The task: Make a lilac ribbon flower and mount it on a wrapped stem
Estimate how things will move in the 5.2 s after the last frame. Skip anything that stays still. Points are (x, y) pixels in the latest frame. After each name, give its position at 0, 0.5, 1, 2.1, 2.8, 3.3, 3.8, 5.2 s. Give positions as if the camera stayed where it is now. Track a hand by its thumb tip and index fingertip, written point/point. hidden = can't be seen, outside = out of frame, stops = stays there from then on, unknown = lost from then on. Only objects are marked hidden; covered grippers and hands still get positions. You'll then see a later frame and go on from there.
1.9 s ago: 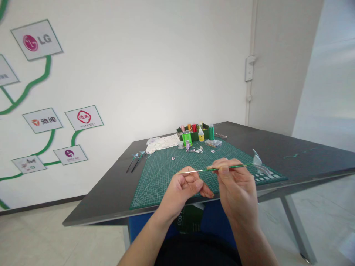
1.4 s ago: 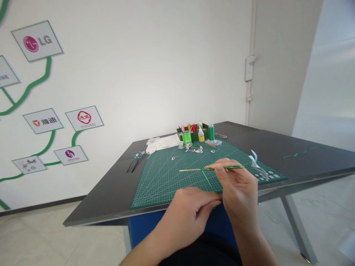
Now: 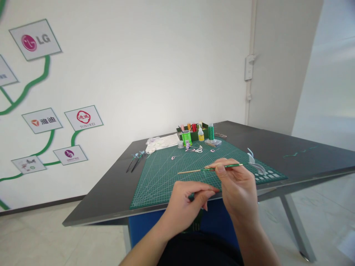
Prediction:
left hand: (215, 188)/(221, 194) (211, 194)/(222, 194) (201, 166)/(205, 170) (190, 178)/(200, 174) (209, 190)/(210, 199) (184, 174)/(181, 187) (195, 172)/(188, 179) (205, 178)/(205, 182)
right hand: (214, 162)/(211, 168) (209, 166)/(206, 173) (214, 166)/(210, 173) (216, 163)/(213, 169) (224, 161)/(220, 167) (219, 164)/(214, 170) (223, 165)/(218, 172) (219, 164)/(215, 172)

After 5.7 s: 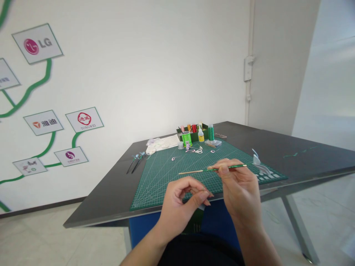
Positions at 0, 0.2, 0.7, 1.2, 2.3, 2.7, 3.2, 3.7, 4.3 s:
left hand: (213, 191)/(207, 200) (203, 188)/(200, 197) (195, 171)/(197, 177) (205, 176)/(200, 177) (202, 185)/(206, 189) (196, 166)/(196, 168) (203, 175)/(198, 177) (218, 201)/(211, 203) (198, 174)/(199, 180)

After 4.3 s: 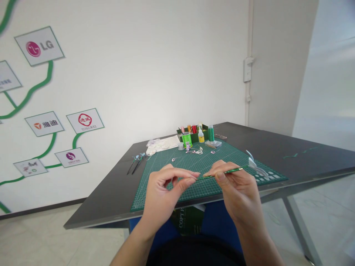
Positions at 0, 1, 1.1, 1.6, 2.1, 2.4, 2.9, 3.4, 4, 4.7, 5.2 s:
left hand: (196, 175)/(197, 182) (209, 191)/(204, 189) (209, 194)/(205, 197) (200, 183)/(200, 187) (196, 174)/(197, 179) (200, 175)/(196, 178) (206, 187)/(201, 184) (199, 185)/(204, 193) (206, 193)/(203, 202) (192, 173)/(196, 180) (198, 175)/(194, 182)
right hand: (215, 170)/(212, 176) (219, 168)/(214, 175) (220, 168)/(215, 174) (214, 169)/(211, 175) (211, 171)/(207, 178) (214, 170)/(209, 177) (219, 168)/(214, 175) (211, 170)/(208, 177) (219, 170)/(213, 179) (207, 169)/(203, 175) (211, 168)/(207, 175)

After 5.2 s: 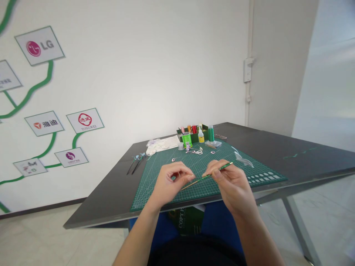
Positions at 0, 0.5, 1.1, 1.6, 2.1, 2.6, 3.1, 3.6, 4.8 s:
left hand: (198, 174)/(195, 182) (201, 181)/(199, 186) (186, 179)/(192, 183) (191, 185)/(195, 192) (186, 181)/(185, 168) (194, 180)/(196, 179) (202, 187)/(196, 178) (206, 193)/(207, 197) (203, 179)/(191, 188)
right hand: (211, 168)/(207, 175) (212, 165)/(208, 170) (205, 167)/(200, 172) (204, 168)/(201, 176) (203, 169)/(200, 177) (203, 170)/(199, 177) (210, 168)/(207, 174) (215, 166)/(211, 172) (212, 168)/(208, 175)

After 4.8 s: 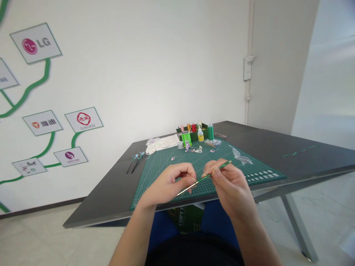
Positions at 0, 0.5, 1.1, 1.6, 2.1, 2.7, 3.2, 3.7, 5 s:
ribbon flower on green-wrapped stem: (210, 174) (208, 173) (216, 167) (209, 171) (213, 167) (210, 169) (211, 170) (211, 176) (214, 169)
left hand: (203, 177)/(190, 186) (200, 182)/(190, 188) (195, 186)/(193, 199) (183, 163)/(184, 172) (191, 186)/(193, 203) (174, 166)/(175, 178) (193, 177)/(193, 187) (195, 175)/(195, 174) (188, 178)/(192, 189)
right hand: (211, 166)/(208, 174) (209, 164)/(210, 175) (212, 162)/(208, 167) (212, 163)/(210, 170) (209, 162)/(208, 164) (205, 166)/(204, 170) (217, 162)/(215, 166) (210, 168)/(208, 175) (209, 164)/(207, 169)

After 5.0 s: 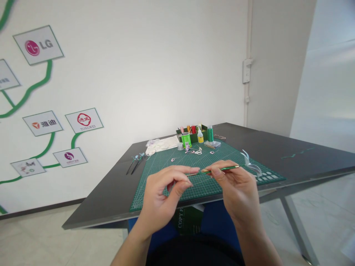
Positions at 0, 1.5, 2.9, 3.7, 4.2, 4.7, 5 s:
left hand: (189, 179)/(192, 190) (184, 164)/(185, 170) (191, 173)/(194, 179) (198, 182)/(196, 180) (199, 187)/(197, 195) (186, 180)/(187, 189) (191, 180)/(191, 188)
right hand: (209, 166)/(207, 171) (210, 169)/(208, 173) (209, 168)/(207, 173) (211, 167)/(208, 172) (211, 167)/(206, 172) (206, 172)/(204, 179) (206, 171)/(205, 177)

